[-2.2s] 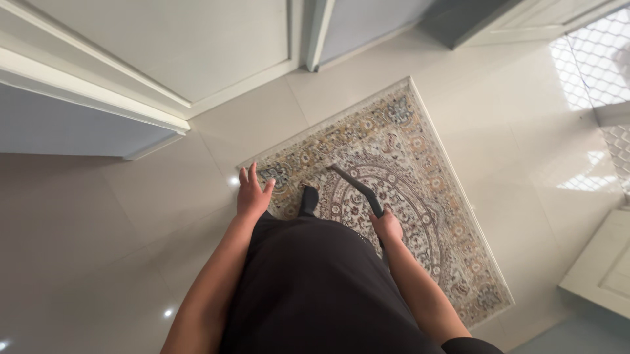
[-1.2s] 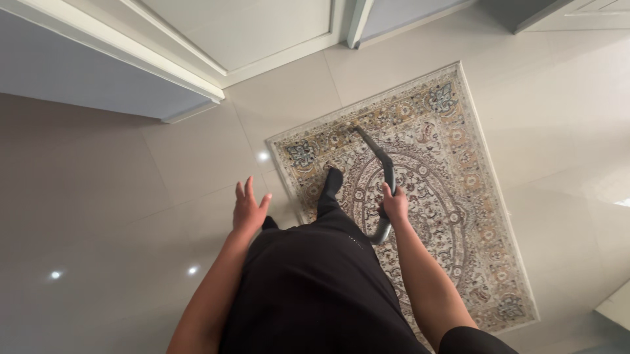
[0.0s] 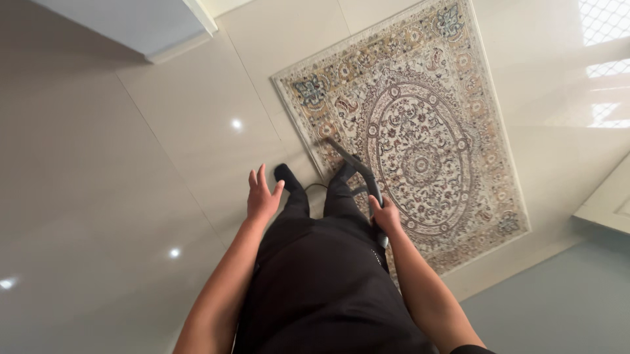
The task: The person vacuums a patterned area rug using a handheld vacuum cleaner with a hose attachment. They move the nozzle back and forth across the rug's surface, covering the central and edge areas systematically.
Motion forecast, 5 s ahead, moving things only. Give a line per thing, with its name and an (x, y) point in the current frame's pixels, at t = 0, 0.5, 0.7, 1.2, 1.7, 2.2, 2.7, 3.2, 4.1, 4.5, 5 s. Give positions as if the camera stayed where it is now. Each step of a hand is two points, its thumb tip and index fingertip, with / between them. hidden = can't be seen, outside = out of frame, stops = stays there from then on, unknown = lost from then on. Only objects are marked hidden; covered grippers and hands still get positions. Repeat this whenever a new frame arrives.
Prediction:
black vacuum nozzle wand with grey hose: (364, 172) (389, 225) (399, 237) (420, 214) (415, 236) (385, 220) (350, 189) (353, 175) (359, 187) (366, 181) (365, 174)
left hand: (282, 183)/(260, 164) (316, 219)/(293, 203) (325, 242)/(301, 227) (346, 264)/(323, 250) (352, 266)/(329, 250) (315, 240)/(292, 224) (293, 182)/(273, 163) (288, 177)/(269, 155) (293, 203)/(269, 187) (292, 200)/(268, 183) (283, 182)/(261, 160)
right hand: (370, 196)/(373, 203) (399, 243)/(407, 251) (408, 254)/(415, 262) (427, 239)/(429, 245) (425, 260)/(429, 264) (395, 246)/(400, 252) (354, 212)/(365, 215) (357, 199)/(369, 201) (368, 204)/(378, 207) (377, 203)/(382, 206) (370, 196)/(377, 201)

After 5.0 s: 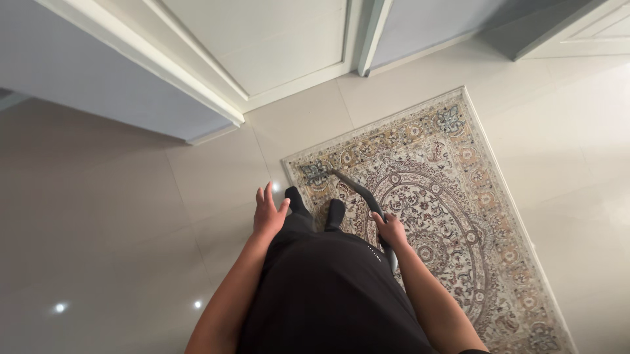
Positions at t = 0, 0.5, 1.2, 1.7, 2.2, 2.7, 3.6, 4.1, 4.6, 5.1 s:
black vacuum nozzle wand with grey hose: (364, 193) (366, 182) (316, 163) (305, 163) (304, 176) (321, 205) (368, 261) (381, 216) (376, 212) (398, 192)
left hand: (288, 200)/(268, 182) (281, 179)/(261, 160) (241, 147)/(221, 131) (231, 152)/(215, 134) (251, 144)/(237, 122) (272, 167)/(259, 144) (332, 205)/(328, 179) (349, 173)/(349, 147) (351, 145)/(350, 120) (367, 151)/(363, 126)
right hand: (372, 212)/(380, 219) (373, 201)/(379, 215) (319, 177)/(336, 183) (307, 180)/(324, 185) (307, 195)/(316, 206) (323, 221)/(331, 234) (364, 280)/(361, 290) (375, 236)/(370, 246) (374, 222)/(379, 234) (396, 208)/(396, 219)

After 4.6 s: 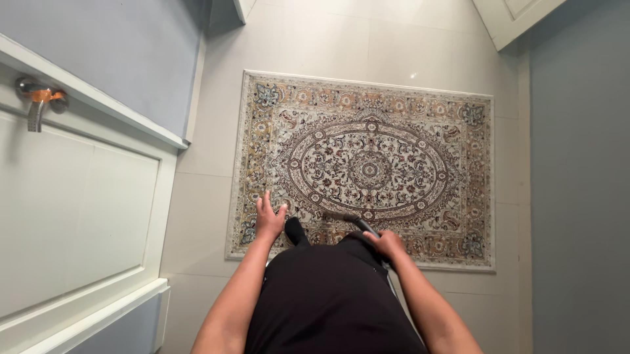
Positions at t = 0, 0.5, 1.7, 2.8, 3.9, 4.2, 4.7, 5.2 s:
black vacuum nozzle wand with grey hose: (355, 221) (352, 192) (436, 170) (406, 190) (334, 231) (361, 240) (394, 222) (473, 226)
left hand: (285, 205)/(266, 190) (299, 195)/(278, 183) (370, 162)/(348, 149) (333, 202)/(310, 191) (297, 255)/(276, 249) (299, 236)/(279, 228) (338, 238)/(315, 230) (394, 232)/(371, 218)
right hand: (361, 231)/(375, 232) (362, 206)/(373, 208) (446, 182)/(450, 195) (417, 201)/(425, 212) (348, 246)/(361, 242) (369, 251)/(383, 250) (410, 238)/(420, 239) (481, 236)/(488, 247)

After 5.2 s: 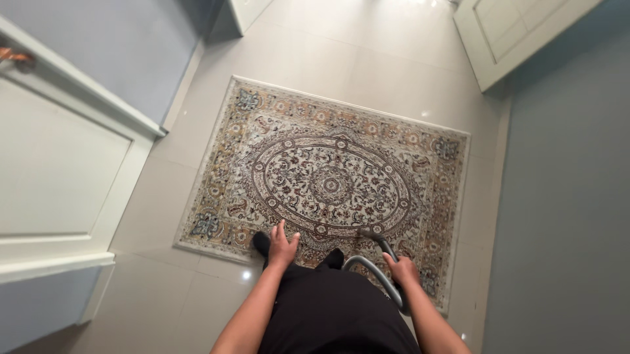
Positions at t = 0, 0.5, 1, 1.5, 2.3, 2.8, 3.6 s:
black vacuum nozzle wand with grey hose: (379, 240) (414, 249) (431, 213) (437, 183) (439, 173) (416, 217) (355, 250)
left hand: (300, 232)/(282, 215) (344, 220)/(333, 199) (391, 162)/(387, 144) (385, 140)/(377, 124) (362, 157)/(346, 145) (333, 222)/(312, 212) (268, 302)/(250, 298)
right hand: (381, 250)/(391, 263) (414, 265)/(413, 282) (431, 229)/(425, 244) (438, 197)/(436, 215) (446, 185)/(446, 202) (424, 230)/(429, 247) (363, 265)/(379, 275)

